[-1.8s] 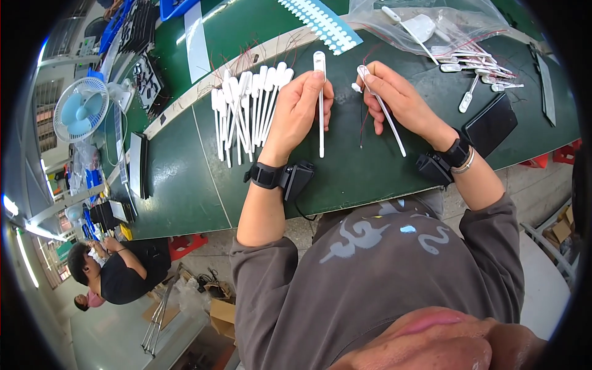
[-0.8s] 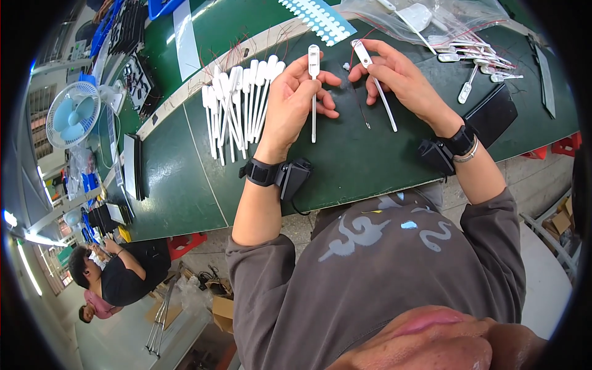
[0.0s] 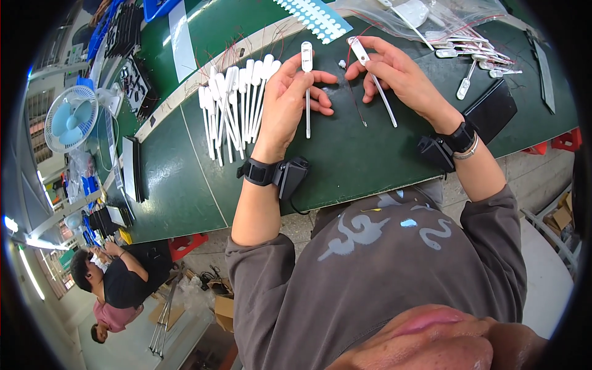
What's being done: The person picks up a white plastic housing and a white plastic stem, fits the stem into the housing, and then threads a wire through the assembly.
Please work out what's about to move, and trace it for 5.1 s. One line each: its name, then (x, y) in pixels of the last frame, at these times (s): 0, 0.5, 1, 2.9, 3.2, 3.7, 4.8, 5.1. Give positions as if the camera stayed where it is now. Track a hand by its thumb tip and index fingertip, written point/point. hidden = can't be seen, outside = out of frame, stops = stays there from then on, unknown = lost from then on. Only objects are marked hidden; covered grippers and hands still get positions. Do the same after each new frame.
white plastic housing with long stem (open head): (307, 67) (308, 69) (311, 68) (342, 83) (342, 82) (343, 71) (349, 76) (326, 72)
white plastic housing with long stem (head with hole): (364, 60) (364, 60) (376, 52) (373, 41) stops
left hand: (311, 72)/(315, 55) (308, 74)/(315, 56) (310, 74)/(316, 56) (342, 89)/(354, 84) (340, 85)/(350, 82) (336, 81)/(342, 76) (339, 87)/(343, 75) (322, 80)/(328, 88)
right hand: (365, 61)/(351, 45) (365, 62)/(351, 45) (376, 58)/(370, 38) (363, 67)/(349, 61) (363, 64)/(349, 58) (368, 58)/(344, 50) (369, 63)/(344, 63) (379, 51)/(359, 39)

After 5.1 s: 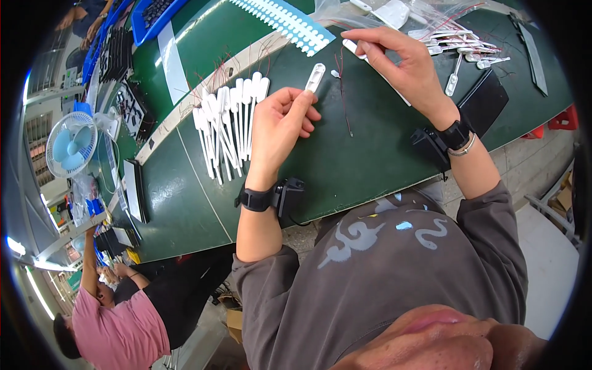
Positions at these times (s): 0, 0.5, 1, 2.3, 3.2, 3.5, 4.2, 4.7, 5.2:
white plastic housing with long stem (open head): (313, 84) (314, 104) (312, 105) (312, 105) (314, 96) (320, 84) stops
small white component with red and black wires: (335, 74) (335, 74) (338, 77) (310, 91) (294, 82) (310, 85) stops
left hand: (310, 93)/(316, 100) (305, 91)/(294, 104) (302, 86)/(299, 87) (317, 94)/(315, 87) (298, 91)/(292, 81) (308, 96)/(303, 84) (311, 96)/(309, 85) (314, 99)/(312, 84) (309, 97)/(300, 91)
right hand: (362, 58)/(342, 49) (349, 72)/(335, 66) (353, 65)/(345, 59) (331, 87)/(315, 70) (333, 90)/(323, 81) (334, 86)/(332, 75) (335, 92)/(331, 81) stops

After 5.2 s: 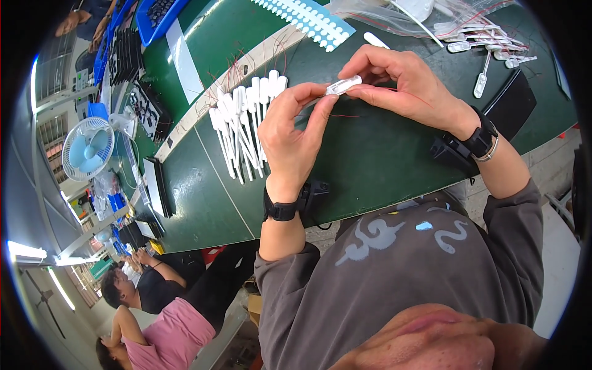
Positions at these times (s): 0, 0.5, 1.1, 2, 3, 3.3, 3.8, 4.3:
white plastic housing with long stem (open head): (339, 88) (341, 89) (339, 86) (344, 85) (340, 91) (351, 93) (348, 97) (354, 98)
small white component with red and black wires: (330, 91) (326, 88) (328, 89) (336, 88) (335, 95) (344, 98) (347, 98) (346, 103)
left hand: (330, 98)/(319, 91) (323, 96)/(318, 86) (324, 95)/(320, 84) (334, 97)/(328, 89) (337, 103)/(311, 67) (343, 103)/(321, 61) (341, 105)/(333, 81) (339, 111)/(336, 108)
right hand: (358, 92)/(349, 79) (357, 92)/(349, 81) (358, 89)/(349, 77) (359, 90)/(349, 77) (386, 57)/(378, 22) (355, 100)/(351, 93) (354, 96)/(355, 95) (354, 105)/(350, 98)

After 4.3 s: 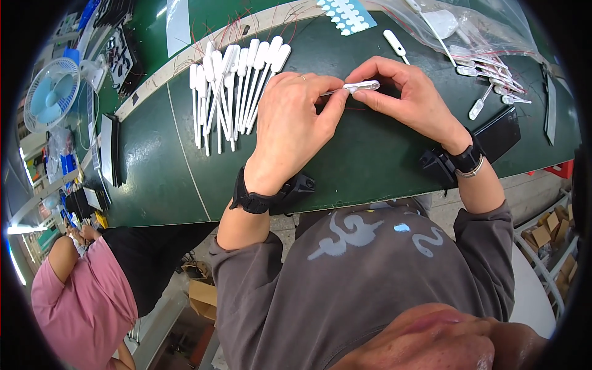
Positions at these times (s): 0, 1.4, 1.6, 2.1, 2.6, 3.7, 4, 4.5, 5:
left hand: (342, 95)/(337, 91) (340, 94)/(335, 88) (343, 95)/(336, 88) (340, 88)/(337, 90) (339, 83)/(338, 86) (344, 83)/(347, 89) (344, 82)/(349, 88) (348, 86)/(350, 91) (349, 87)/(352, 93)

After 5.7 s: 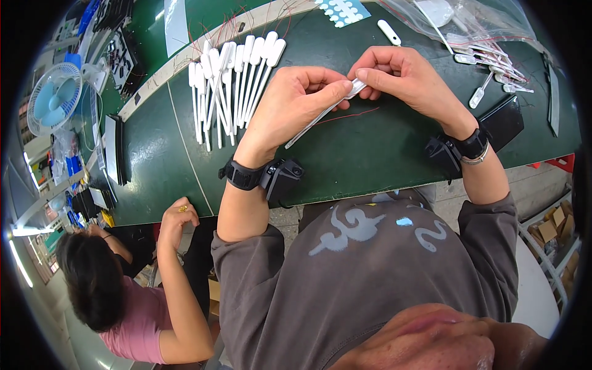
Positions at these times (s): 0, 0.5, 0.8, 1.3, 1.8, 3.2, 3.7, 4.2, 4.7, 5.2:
white plastic housing with long stem (open head): (354, 89) (348, 80) (348, 77) (349, 79) (351, 80) (347, 84) (349, 74) (354, 77) stops
left hand: (350, 84)/(350, 90) (344, 83)/(346, 79) (342, 88)/(341, 76) (340, 89)/(340, 79) (341, 86)/(340, 76) (341, 93)/(334, 87) (340, 88)/(332, 53) (343, 90)/(334, 45) (343, 86)/(333, 46) (339, 82)/(335, 56)
right hand: (359, 75)/(355, 82) (361, 68)/(354, 70) (363, 71)/(354, 67) (362, 75)/(354, 72) (361, 73)/(356, 72) (357, 83)/(354, 82) (361, 74)/(353, 66) (360, 87)/(351, 79) (356, 83)/(347, 74) (359, 77)/(347, 75)

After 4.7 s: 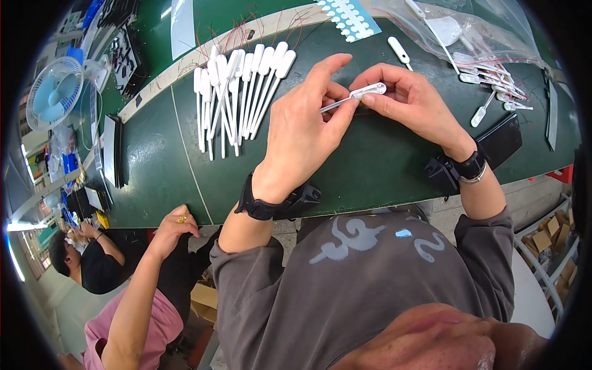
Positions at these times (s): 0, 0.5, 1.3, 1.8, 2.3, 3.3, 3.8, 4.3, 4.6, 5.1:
white plastic housing with long stem (open head): (362, 92) (362, 95) (358, 70) (362, 75) (363, 77) (361, 84) (360, 81) (376, 81) (376, 82) (368, 88)
small white component with red and black wires: (357, 95) (358, 97) (353, 75) (358, 80) (361, 82) (364, 85) (362, 82) (373, 85) (373, 86) (364, 91)
left hand: (352, 103)/(345, 62) (349, 98)/(346, 71) (334, 88)/(341, 91) (339, 88)/(342, 96) (344, 95)/(347, 92) (348, 96)/(350, 100) (343, 92)/(350, 102) (350, 98)/(355, 100) (350, 99)/(354, 101) (354, 105)/(348, 95)
right hand: (365, 100)/(356, 90) (368, 94)/(355, 91) (378, 109)/(366, 84) (389, 82)/(388, 77) (390, 72)/(388, 66) (381, 85)/(374, 78) (380, 84)/(378, 78) (382, 87)/(375, 72) (378, 88)/(374, 73) (371, 96)/(362, 70)

